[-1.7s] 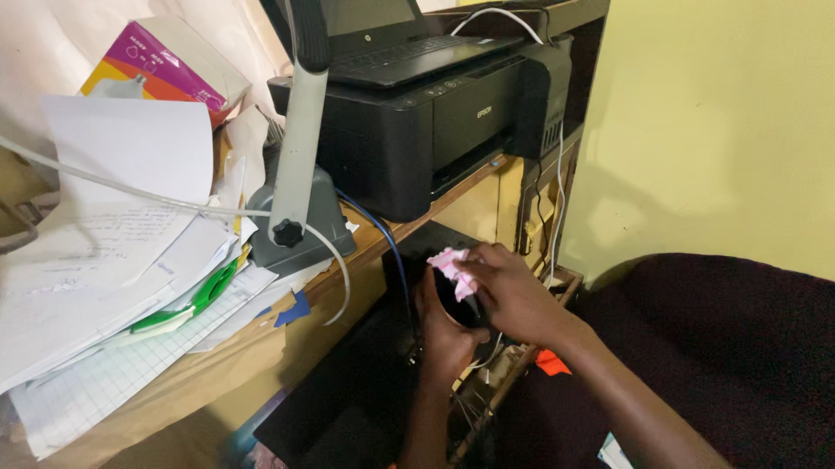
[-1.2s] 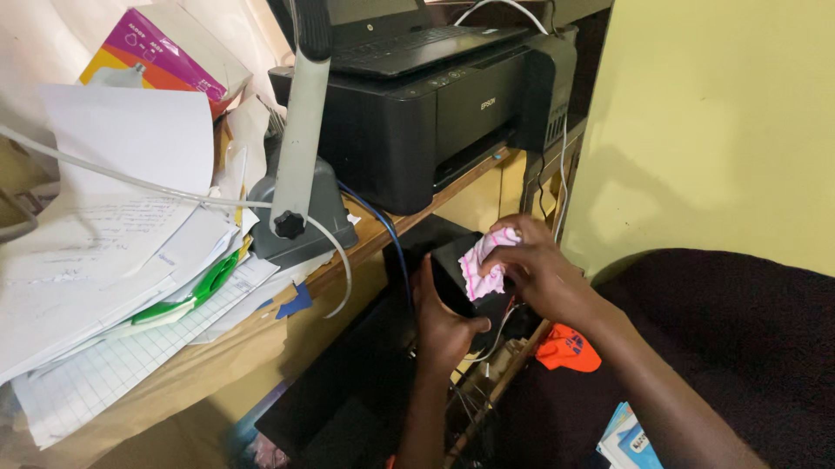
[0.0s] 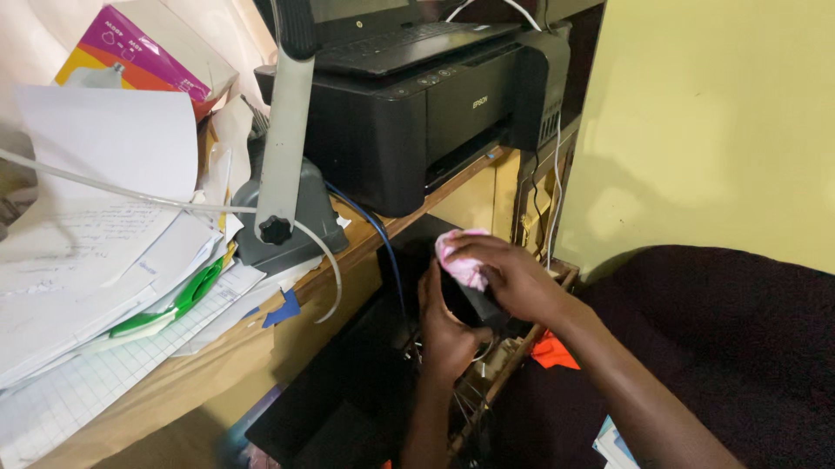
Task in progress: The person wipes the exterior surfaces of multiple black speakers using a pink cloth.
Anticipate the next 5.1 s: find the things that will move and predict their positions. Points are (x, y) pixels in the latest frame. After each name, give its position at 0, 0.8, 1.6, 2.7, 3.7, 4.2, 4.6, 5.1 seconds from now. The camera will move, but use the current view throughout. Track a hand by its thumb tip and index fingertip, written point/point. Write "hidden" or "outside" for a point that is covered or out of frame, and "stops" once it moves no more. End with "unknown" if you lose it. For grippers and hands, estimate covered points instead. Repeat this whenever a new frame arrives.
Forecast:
pink cloth: (462, 259) (482, 295) (477, 249) (531, 272) (510, 282) (502, 276) (506, 281) (497, 311)
small black speaker with orange trim: (478, 297) (471, 285) (489, 297) (480, 296) (465, 287) (461, 288) (461, 289) (454, 286)
left hand: (488, 330)/(434, 258) (489, 337)/(434, 259) (501, 341)/(446, 256) (448, 286)/(433, 269) (473, 289)/(431, 259) (470, 293)/(424, 264) (465, 292)/(427, 264) (461, 287)/(418, 264)
right hand: (482, 271)/(450, 259) (507, 313)/(473, 304) (491, 260)/(466, 242) (527, 270)/(522, 250) (508, 300)/(501, 270) (507, 293)/(498, 263) (503, 291)/(501, 263) (493, 312)/(509, 292)

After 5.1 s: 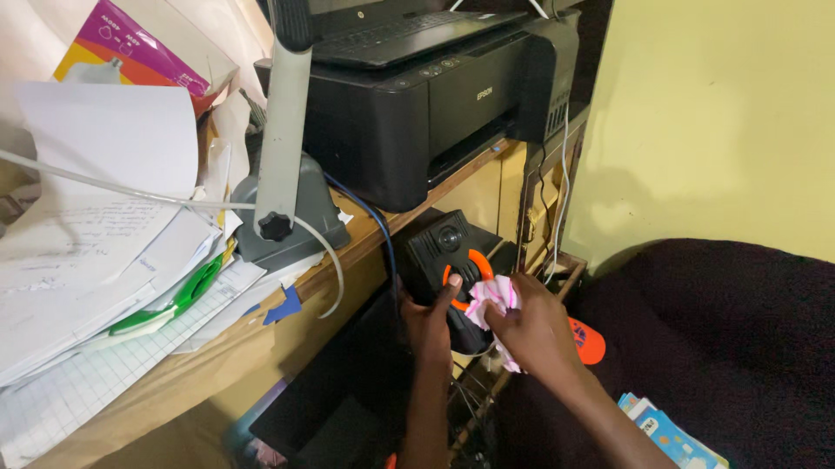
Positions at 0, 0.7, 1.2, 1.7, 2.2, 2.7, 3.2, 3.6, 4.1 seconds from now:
pink cloth: (493, 305) (497, 303) (516, 304) (504, 289) (501, 271) (516, 269) (530, 351) (531, 357) (497, 387)
small black speaker with orange trim: (450, 280) (451, 268) (453, 278) (458, 290) (478, 302) (474, 304) (485, 318) (479, 338) (447, 376)
left hand: (456, 282)/(414, 259) (452, 272)/(428, 262) (447, 281)/(423, 261) (443, 287)/(452, 276) (465, 303)/(456, 285) (468, 330)/(420, 280) (491, 368)/(435, 293) (504, 390)/(419, 303) (487, 433)/(377, 384)
right hand: (490, 305)/(505, 285) (514, 342)/(487, 300) (526, 325)/(512, 291) (502, 300)/(496, 276) (497, 283)/(490, 249) (515, 280)/(508, 274) (524, 346)/(505, 317) (528, 348)/(504, 328) (493, 381)/(468, 361)

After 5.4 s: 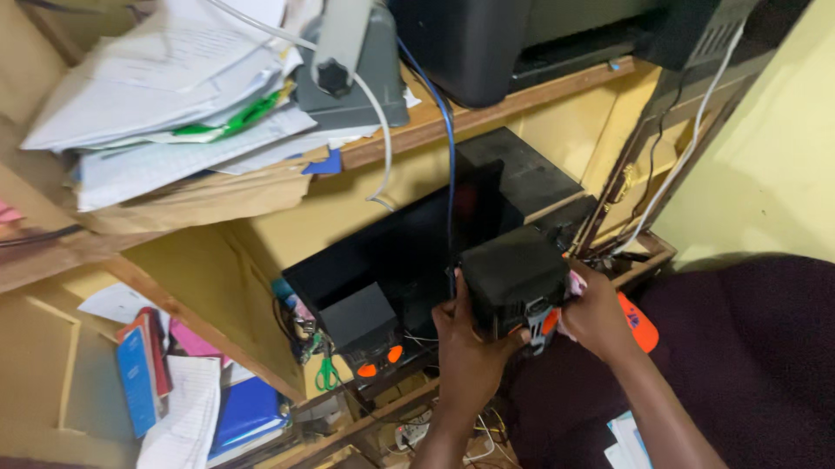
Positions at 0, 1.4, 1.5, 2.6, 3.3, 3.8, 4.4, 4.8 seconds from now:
pink cloth: (574, 292) (525, 289) (525, 288) (494, 312) (515, 278) (579, 187) (558, 178) (510, 164)
small black speaker with orange trim: (515, 287) (498, 280) (497, 281) (463, 292) stops
left hand: (528, 340)/(452, 274) (492, 322)/(475, 305) (492, 319)/(478, 311) (476, 348)/(463, 342) (531, 316)/(524, 325) (574, 240)/(556, 219) (576, 219)/(546, 189) (573, 225)/(545, 187)
right hand: (562, 305)/(542, 272) (512, 303)/(509, 273) (511, 303)/(509, 273) (482, 315)/(478, 295) (523, 281)/(523, 253) (585, 191)/(586, 166) (561, 176)/(554, 168) (513, 171)/(512, 165)

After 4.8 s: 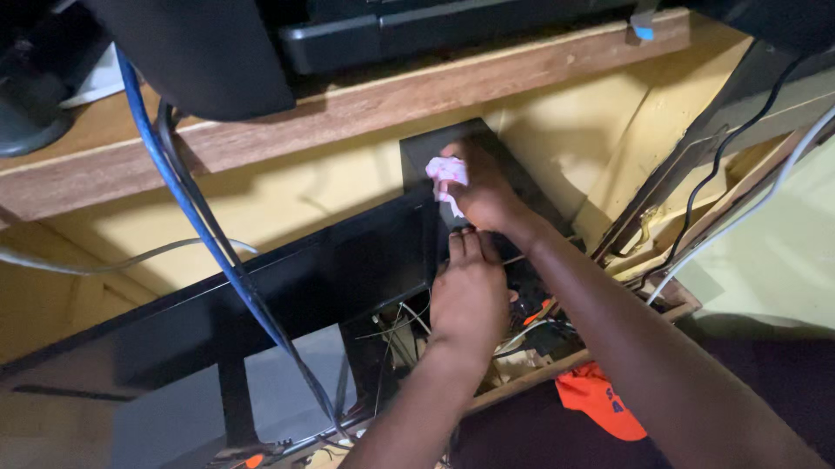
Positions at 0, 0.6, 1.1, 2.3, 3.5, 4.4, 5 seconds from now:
pink cloth: (446, 177) (484, 173) (421, 171) (465, 224) (508, 255) (481, 157) (478, 164)
left hand: (511, 297)/(476, 229) (486, 276)/(472, 240) (482, 268)/(471, 230) (512, 300)/(444, 222) (498, 307)/(473, 239) (487, 267)/(484, 245) (483, 274)/(478, 238)
right hand: (450, 189)/(448, 179) (485, 182)/(476, 178) (425, 188)/(409, 173) (486, 231)/(448, 213) (533, 293)/(504, 251) (496, 172)/(489, 153) (491, 179)/(484, 157)

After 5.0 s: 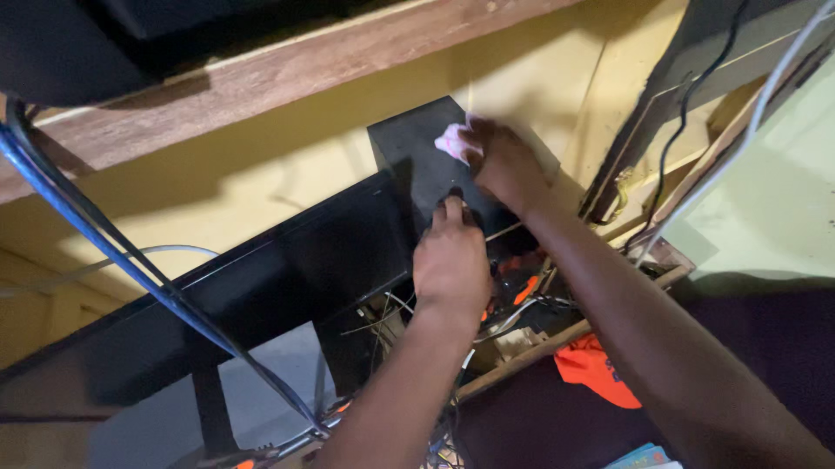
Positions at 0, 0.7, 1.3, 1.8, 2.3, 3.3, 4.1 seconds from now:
pink cloth: (457, 142) (409, 156) (379, 137) (450, 148) (419, 150) (524, 228) (481, 187)
left hand: (467, 251)/(459, 215) (468, 242)/(460, 226) (475, 241)/(470, 229) (469, 239)/(467, 222) (469, 239)/(459, 197) (494, 279)/(474, 216) (494, 272)/(467, 212)
right hand: (471, 155)/(462, 134) (423, 170)/(401, 149) (396, 146)/(374, 131) (473, 167)/(440, 154) (428, 171)/(412, 164) (539, 263)/(511, 224) (506, 192)/(492, 163)

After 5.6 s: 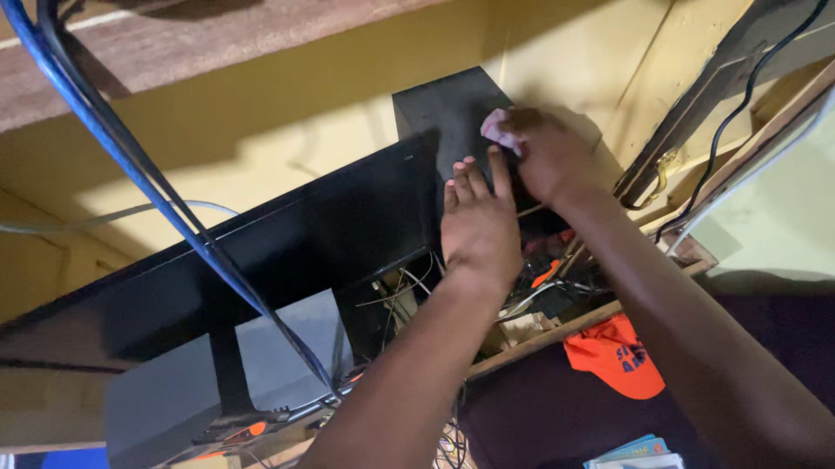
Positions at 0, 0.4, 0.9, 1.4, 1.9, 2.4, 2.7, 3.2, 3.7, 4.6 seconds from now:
pink cloth: (501, 129) (448, 88) (459, 147) (464, 81) (507, 156) (532, 225) (538, 244) (551, 246) (533, 261) (479, 326)
left hand: (514, 239)/(486, 155) (514, 215)/(484, 163) (491, 222)/(478, 199) (500, 230)/(488, 199) (496, 242)/(473, 173) (504, 268)/(481, 184) (503, 263)/(481, 181) (513, 257)/(482, 183) (479, 236)/(480, 191) (478, 238)/(478, 200)
right hand: (519, 140)/(498, 122) (464, 95)/(447, 82) (480, 158)/(449, 154) (474, 90)/(461, 81) (537, 182)/(501, 151) (550, 269)/(510, 235) (542, 292)/(515, 256) (563, 269)/(557, 237) (525, 277)/(537, 262) (479, 344)/(475, 327)

